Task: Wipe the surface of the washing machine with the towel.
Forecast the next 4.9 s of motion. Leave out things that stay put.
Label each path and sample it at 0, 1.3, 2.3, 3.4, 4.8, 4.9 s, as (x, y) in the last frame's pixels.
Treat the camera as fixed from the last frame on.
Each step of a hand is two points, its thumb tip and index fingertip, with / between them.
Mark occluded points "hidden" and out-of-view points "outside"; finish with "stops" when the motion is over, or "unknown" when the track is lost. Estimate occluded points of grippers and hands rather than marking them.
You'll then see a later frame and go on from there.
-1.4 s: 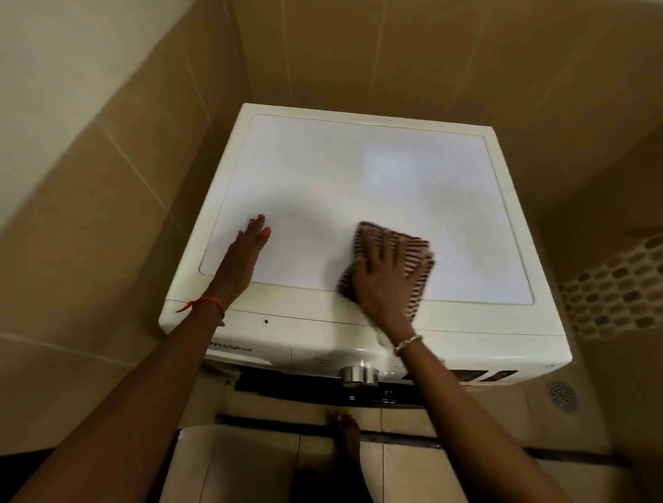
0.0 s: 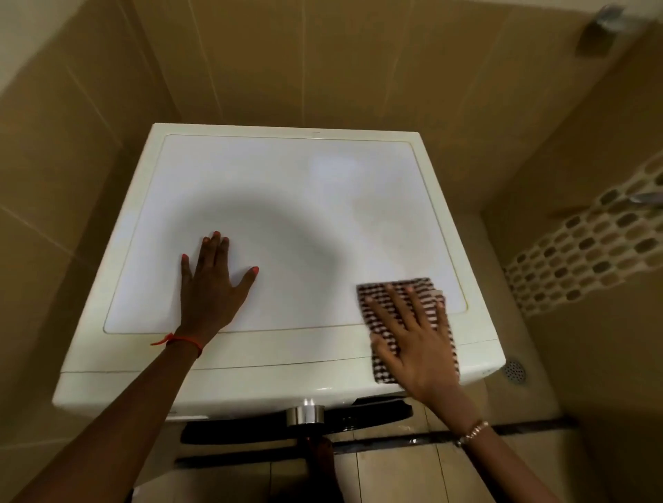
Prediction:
checkered towel: (406, 328) (335, 224) (401, 188) (387, 143) (402, 376) (367, 379)
left hand: (252, 268)/(221, 236) (288, 194)/(268, 173) (297, 184)/(272, 161) (296, 184)/(271, 165) (173, 333)/(168, 300) (157, 350)/(157, 309)
right hand: (375, 335)/(374, 298) (305, 228)/(301, 203) (373, 182)/(383, 167) (362, 136)/(369, 123) (365, 404)/(372, 359) (335, 404)/(333, 362)

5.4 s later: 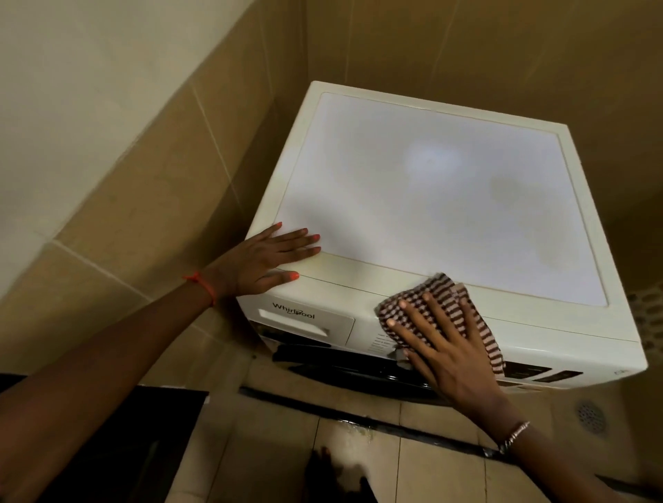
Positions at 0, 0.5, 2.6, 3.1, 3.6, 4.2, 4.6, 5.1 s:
checkered towel: (439, 324) (302, 313) (366, 335) (412, 349) (451, 360) (519, 361) (628, 364) (511, 386)
left hand: (300, 273)/(320, 243) (303, 255)/(322, 237) (300, 307)/(322, 248) (302, 304)/(322, 249) (305, 304)/(323, 259) (486, 350)/(521, 310) (492, 355)/(523, 320) (493, 352)/(526, 320)
right hand: (408, 345)/(393, 309) (296, 341)/(254, 327) (349, 322)/(399, 329) unknown

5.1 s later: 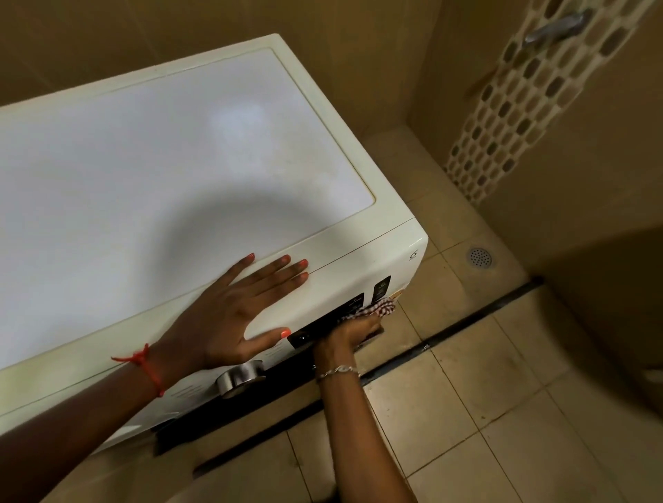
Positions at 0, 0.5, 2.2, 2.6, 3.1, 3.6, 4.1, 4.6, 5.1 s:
checkered towel: (373, 310) (376, 262) (292, 316) (254, 288) (100, 157) outside outside (62, 104) (5, 44)
left hand: (290, 326)/(306, 268) (287, 331)/(296, 255) (247, 269)/(253, 230) (220, 221)/(232, 187) outside/(44, 100) outside outside outside/(38, 25) outside
right hand: (373, 306)/(365, 305) (346, 244)/(386, 228) (272, 324)/(274, 303) (292, 338)/(234, 250) (107, 50)/(117, 104) outside outside outside outside

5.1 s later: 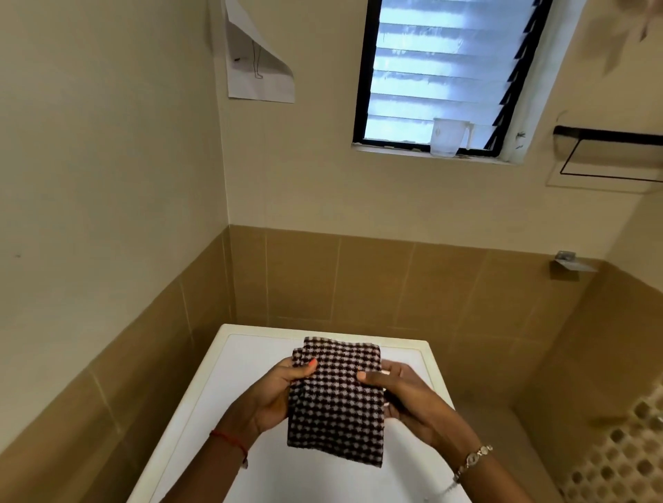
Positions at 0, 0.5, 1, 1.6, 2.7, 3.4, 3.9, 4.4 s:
checkered towel: (337, 399) (344, 391) (338, 404) (347, 413) outside outside (661, 175) (634, 126)
left hand: (321, 368)/(331, 361) (320, 351)/(308, 342) (299, 348)/(303, 343) (332, 391)/(331, 380) outside outside (642, 152)/(652, 149) (631, 122)/(624, 109)
right hand: (355, 376)/(347, 371) (350, 359)/(348, 329) (356, 372)/(357, 349) (367, 407)/(359, 389) outside outside outside outside

